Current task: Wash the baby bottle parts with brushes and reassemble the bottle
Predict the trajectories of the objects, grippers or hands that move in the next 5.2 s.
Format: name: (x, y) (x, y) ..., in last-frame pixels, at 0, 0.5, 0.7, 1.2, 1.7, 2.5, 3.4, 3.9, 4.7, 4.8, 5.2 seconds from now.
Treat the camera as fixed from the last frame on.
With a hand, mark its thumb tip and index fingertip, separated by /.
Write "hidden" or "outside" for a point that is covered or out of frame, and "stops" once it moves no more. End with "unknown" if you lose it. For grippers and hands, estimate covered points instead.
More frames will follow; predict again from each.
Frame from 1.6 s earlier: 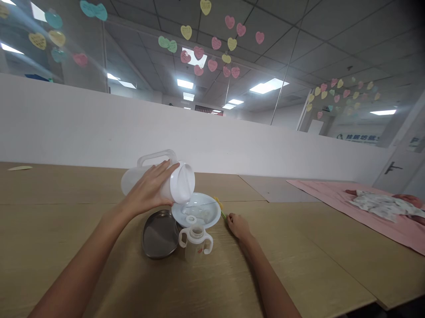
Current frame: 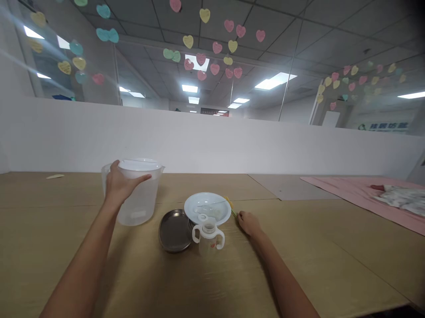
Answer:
translucent water pitcher: (137, 192) (148, 194) stops
yellow sponge brush with green handle: (234, 212) (234, 212) (234, 212) (234, 212) (235, 211) (225, 193) (224, 196) (220, 205) (225, 199) stops
weighted bottle straw: hidden hidden hidden hidden hidden (203, 181) (207, 175) (206, 177) (175, 220) (172, 224) (179, 227)
left hand: (151, 173)/(118, 160) (158, 177)/(124, 169) (158, 180)/(126, 170) (208, 199)/(210, 199) (212, 215)/(213, 214) (205, 184)/(206, 186) (204, 173)/(206, 173) (203, 174)/(206, 175) unknown
right hand: (239, 214)/(240, 219) (238, 214)/(239, 219) (238, 213)/(240, 219) (234, 214)/(238, 219) (239, 217)/(239, 218) (231, 204)/(230, 210) (230, 206)/(230, 209) (227, 209)/(229, 211) (232, 207)/(234, 212) stops

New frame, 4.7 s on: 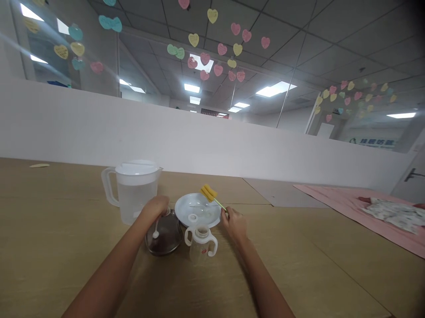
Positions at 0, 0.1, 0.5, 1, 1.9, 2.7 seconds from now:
yellow sponge brush with green handle: (218, 202) (217, 202) (217, 202) (217, 202) (212, 209) (217, 209)
clear bottle cap: hidden hidden hidden hidden (196, 184) (200, 194)

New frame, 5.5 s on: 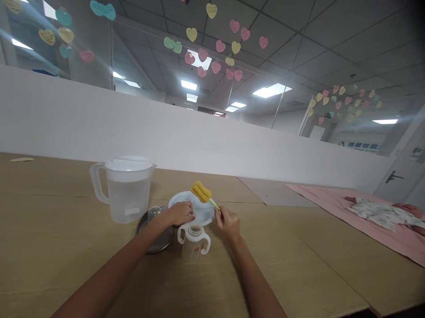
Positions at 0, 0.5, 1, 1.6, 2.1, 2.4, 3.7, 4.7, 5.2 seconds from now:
clear silicone nipple: hidden (194, 207) (193, 200) (189, 194) (181, 188) (175, 186) (190, 187) (164, 221) (161, 233)
left hand: (194, 217)/(193, 220) (194, 210)/(195, 207) (194, 207)/(194, 204) (188, 195)/(193, 190) (180, 187)/(185, 180) (175, 184)/(180, 177) (187, 186)/(177, 186) (159, 219)/(168, 214) (166, 231)/(168, 222)

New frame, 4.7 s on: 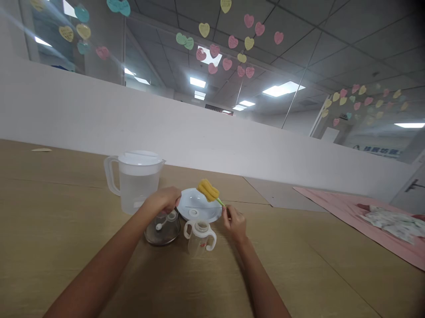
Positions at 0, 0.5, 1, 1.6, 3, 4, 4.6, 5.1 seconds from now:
yellow sponge brush with green handle: (218, 200) (218, 200) (218, 199) (218, 200) (218, 201) (216, 201) (212, 164) (231, 151)
baby bottle with white handles: (200, 238) (200, 238) (200, 238) (200, 238) (200, 238) (200, 238) (206, 240) (200, 204)
clear silicone nipple: (172, 215) (169, 225) (169, 224) (170, 231) (167, 233) hidden hidden hidden
white bottle collar ring: (194, 212) (194, 212) (194, 212) (194, 212) (203, 184) (168, 232) stops
left hand: (166, 212)/(175, 209) (173, 225)/(175, 216) (171, 231)/(173, 219) (167, 235)/(174, 222) (201, 181)/(197, 189) (171, 232)/(174, 224) (202, 251)/(203, 231) unknown
right hand: (225, 209)/(223, 212) (225, 209)/(224, 212) (225, 209)/(224, 211) (225, 209)/(224, 211) (226, 210)/(224, 213) (223, 211)/(222, 214) (220, 176)/(215, 177) (244, 160)/(247, 159)

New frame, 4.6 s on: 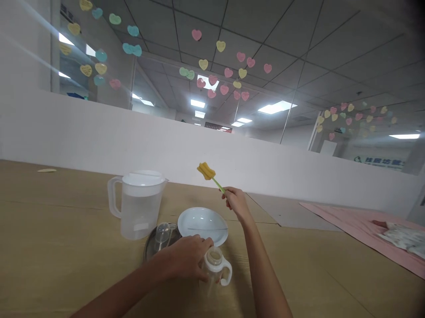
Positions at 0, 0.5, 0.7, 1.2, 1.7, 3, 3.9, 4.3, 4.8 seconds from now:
yellow sponge brush with green handle: (217, 183) (241, 173) (248, 171) (225, 198) (215, 200) (237, 223) (233, 238) stops
baby bottle with white handles: (213, 269) (206, 226) (204, 210) (183, 200) (188, 202) (184, 198) (208, 249) (207, 257) (202, 265)
right hand: (226, 194)/(220, 196) (250, 179)/(252, 176) (261, 180)/(263, 179) (246, 193)/(247, 193) (232, 192)/(232, 191) (243, 229)/(241, 230) (225, 233)/(227, 231) (227, 234)/(227, 232) (220, 236)/(223, 235)

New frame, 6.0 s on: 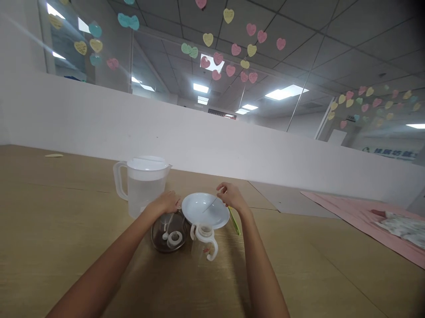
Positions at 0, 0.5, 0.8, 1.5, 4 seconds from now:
weighted bottle straw: (169, 223) (184, 205) (190, 194) (203, 186) (213, 191)
thin wire straw brush: (212, 203) (211, 202) (243, 175) (238, 172) (219, 173)
left hand: (176, 207)/(176, 208) (183, 200)/(188, 193) (195, 188)/(194, 168) (205, 184)/(199, 171) (210, 187)/(204, 178)
right hand: (219, 197)/(217, 192) (205, 198)/(205, 199) (241, 170)/(236, 175) (241, 164)/(235, 173) unknown

